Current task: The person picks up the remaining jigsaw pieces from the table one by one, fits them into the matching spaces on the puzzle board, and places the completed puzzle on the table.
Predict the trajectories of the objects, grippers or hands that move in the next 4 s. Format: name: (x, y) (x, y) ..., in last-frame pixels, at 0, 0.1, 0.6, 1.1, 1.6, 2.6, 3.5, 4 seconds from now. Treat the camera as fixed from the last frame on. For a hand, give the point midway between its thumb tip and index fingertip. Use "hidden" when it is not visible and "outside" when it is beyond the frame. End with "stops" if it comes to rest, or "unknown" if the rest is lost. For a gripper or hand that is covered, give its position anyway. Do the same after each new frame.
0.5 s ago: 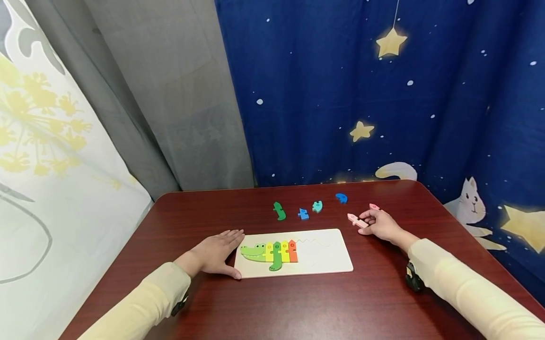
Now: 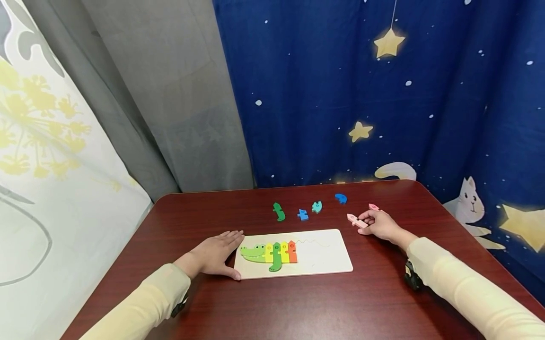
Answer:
pale pink puzzle piece: (357, 221) (357, 221) (357, 221) (356, 221) (358, 220) (355, 211) (349, 211) (338, 217)
right hand: (355, 227) (354, 227) (355, 227) (355, 227) (355, 225) (353, 217) (346, 217) (335, 224)

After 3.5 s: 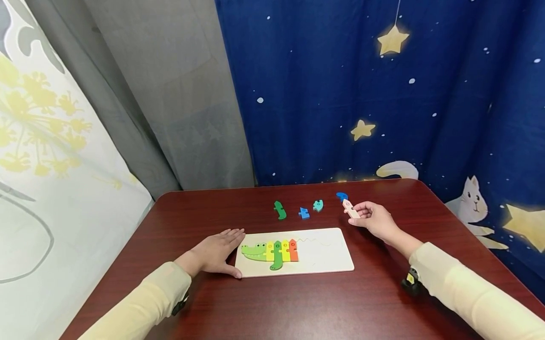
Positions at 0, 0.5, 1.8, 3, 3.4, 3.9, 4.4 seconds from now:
pale pink puzzle piece: (351, 210) (340, 216) (319, 236) (305, 245) (303, 246) stops
right hand: (348, 216) (337, 223) (315, 244) (299, 254) (297, 255) stops

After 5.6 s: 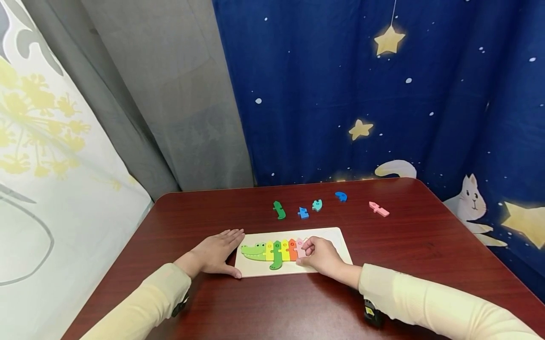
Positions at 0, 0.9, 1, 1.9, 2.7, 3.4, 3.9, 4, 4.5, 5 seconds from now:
right hand: (296, 258) (296, 256) (297, 255) (308, 237) (331, 218) (359, 207) (376, 204) (378, 204) (381, 207) (379, 210)

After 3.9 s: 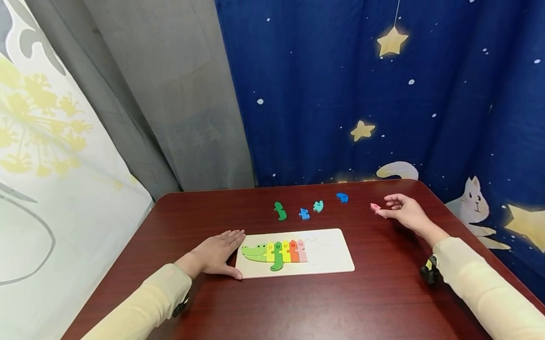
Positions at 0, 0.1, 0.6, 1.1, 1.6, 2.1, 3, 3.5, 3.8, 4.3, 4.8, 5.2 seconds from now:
right hand: (378, 205) (380, 206) (383, 208) (381, 211) (380, 213) (379, 214) (379, 216) (380, 216) (380, 215) (378, 211) (376, 209) (374, 207)

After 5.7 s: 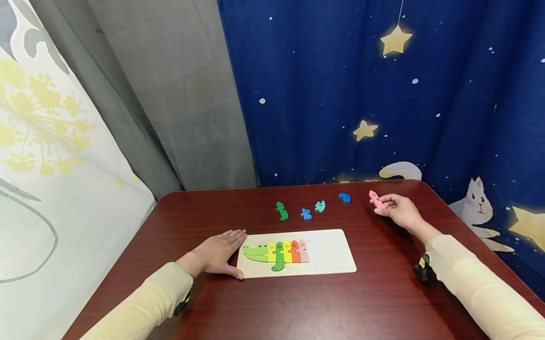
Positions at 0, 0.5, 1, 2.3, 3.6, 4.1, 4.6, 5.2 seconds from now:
darker pink puzzle piece: (377, 201) (370, 203) (363, 208) (335, 228) (317, 241) (314, 244) (313, 247) (312, 248)
right hand: (373, 207) (367, 210) (360, 214) (332, 236) (312, 249) (309, 253) (309, 256) (307, 257)

